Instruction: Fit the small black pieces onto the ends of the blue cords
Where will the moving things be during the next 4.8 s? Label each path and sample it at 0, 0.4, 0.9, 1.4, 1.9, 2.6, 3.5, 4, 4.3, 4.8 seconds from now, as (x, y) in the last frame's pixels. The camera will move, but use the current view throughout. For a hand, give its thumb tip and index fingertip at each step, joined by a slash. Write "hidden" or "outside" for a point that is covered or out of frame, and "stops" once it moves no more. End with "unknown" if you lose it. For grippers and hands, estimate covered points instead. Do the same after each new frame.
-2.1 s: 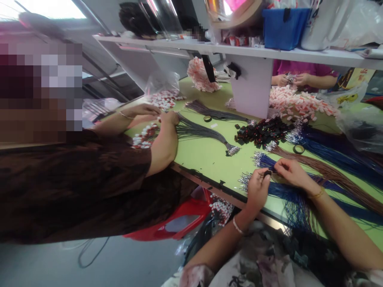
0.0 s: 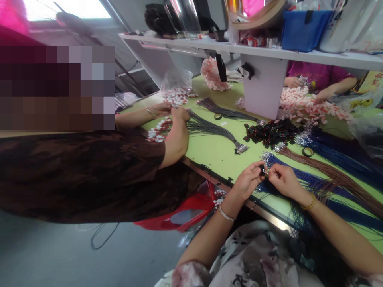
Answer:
small black connector: (262, 170) (264, 171) (264, 178) (258, 177) (265, 172) (269, 176) (275, 173) stops
left hand: (262, 170)/(264, 164) (265, 173)/(265, 167) (265, 180)/(263, 175) (261, 179)/(260, 174) (265, 172)/(265, 168) (270, 175)/(269, 170) (277, 171)/(275, 169) stops
right hand: (271, 175)/(273, 180) (270, 176)/(273, 181) (272, 176)/(273, 181) (271, 169)/(271, 170) (273, 173)/(274, 176) (274, 178)/(277, 182) (292, 155)/(292, 156) (295, 154)/(295, 156) (289, 153)/(290, 156) (282, 168)/(282, 171)

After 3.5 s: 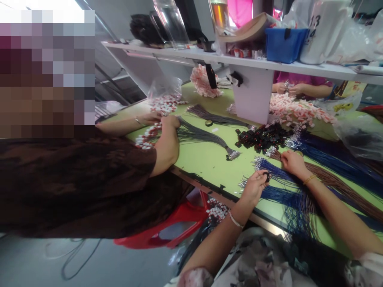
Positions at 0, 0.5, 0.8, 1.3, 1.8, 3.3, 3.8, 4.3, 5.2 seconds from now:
small black connector: hidden hidden hidden hidden hidden hidden (240, 144) (245, 153) (259, 176)
blue cord with metal tip: hidden hidden hidden hidden hidden hidden hidden (284, 192) (285, 202)
left hand: (268, 175)/(266, 173) (268, 175)/(267, 173) (268, 176)/(267, 173) (266, 176)/(265, 172) (266, 176)/(265, 172) (302, 234)/(317, 230) (238, 148)/(241, 145) unknown
right hand: (283, 158)/(284, 159) (286, 157)/(286, 159) (280, 156)/(281, 159) (273, 172)/(274, 175) (273, 177)/(276, 181) (267, 185)/(267, 187) (268, 180)/(268, 184) (262, 172)/(262, 174) (265, 179)/(267, 184)

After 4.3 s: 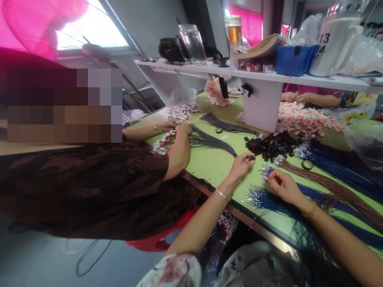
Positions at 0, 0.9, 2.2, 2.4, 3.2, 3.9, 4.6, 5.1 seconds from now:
small black connector: (253, 161) (267, 187) (267, 189) (267, 189) (272, 188) stops
blue cord with metal tip: (293, 206) (295, 216) hidden hidden hidden hidden hidden hidden
right hand: (270, 182)/(271, 184) (273, 190)/(275, 195) (273, 192)/(274, 196) (272, 192)/(273, 196) (288, 176)/(289, 179) (272, 175)/(272, 177) (277, 192)/(278, 194) (276, 192)/(278, 195)

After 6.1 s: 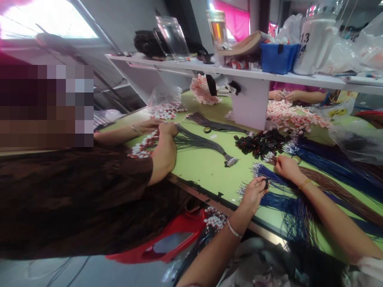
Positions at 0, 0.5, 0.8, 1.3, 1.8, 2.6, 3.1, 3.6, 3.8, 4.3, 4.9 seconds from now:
small black connector: hidden hidden hidden hidden hidden hidden hidden (242, 165) (250, 177) (255, 184) (256, 186)
blue cord with metal tip: hidden hidden hidden hidden hidden hidden hidden (283, 202) (283, 207) (285, 214) hidden
left hand: (267, 181)/(265, 180) (266, 182)/(265, 180) (266, 183)/(264, 180) (265, 183)/(264, 180) (267, 184)/(265, 181) (300, 240)/(311, 233) (245, 156)/(246, 154) (241, 161)/(242, 160) (250, 176)/(250, 172) (255, 183)/(257, 178) (257, 185)/(255, 183)
right hand: (277, 162)/(278, 164) (270, 170)/(269, 172) (272, 180)/(273, 183) (273, 184)/(274, 188) (271, 185)/(271, 189) (266, 191)/(267, 193) (267, 188)/(267, 191) (261, 181)/(261, 184) (260, 185)/(262, 187) (264, 189)/(265, 193) (263, 191)/(261, 192)

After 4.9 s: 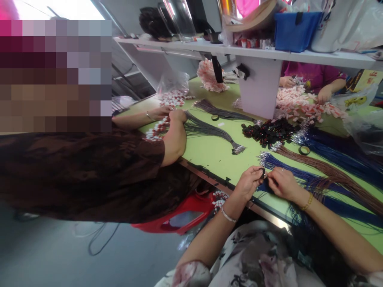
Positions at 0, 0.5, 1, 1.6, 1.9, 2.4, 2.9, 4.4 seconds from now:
small black connector: (263, 174) (262, 173) (263, 176) (265, 173) (269, 172) (267, 170) (267, 172) (272, 171)
left hand: (264, 172)/(262, 170) (263, 172)/(262, 169) (264, 173)/(262, 171) (266, 172)/(264, 169) (269, 170)/(268, 168) (267, 171)/(266, 167) (267, 171)/(266, 168) (274, 170)/(271, 167)
right hand: (270, 179)/(268, 180) (270, 177)/(269, 179) (269, 178)/(269, 182) (281, 165)/(281, 164) (285, 162)/(285, 164) (271, 165)/(272, 167) (274, 175)/(276, 179) (290, 156)/(291, 156)

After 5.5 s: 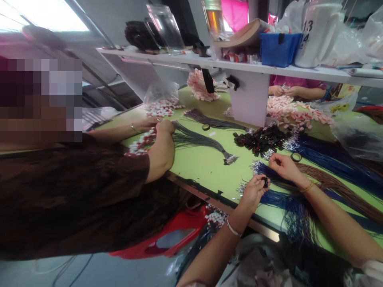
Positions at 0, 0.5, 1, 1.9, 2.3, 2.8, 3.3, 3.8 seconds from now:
small black connector: hidden hidden hidden hidden hidden hidden (245, 151) (255, 179)
blue cord with metal tip: hidden hidden hidden hidden hidden hidden (288, 201) (286, 209)
left hand: (266, 181)/(265, 178) (266, 182)/(265, 178) (270, 184)/(267, 181) (322, 272)/(327, 257) (251, 154)/(254, 146) (249, 156)/(257, 152) (246, 154)/(249, 152) (255, 176)/(257, 172)
right hand: (272, 164)/(272, 167) (274, 184)/(275, 187) (273, 185)/(274, 187) (268, 189)/(269, 189) (269, 187)/(269, 190) (269, 187)/(268, 189) (265, 178)/(265, 179) (263, 184)/(265, 186)

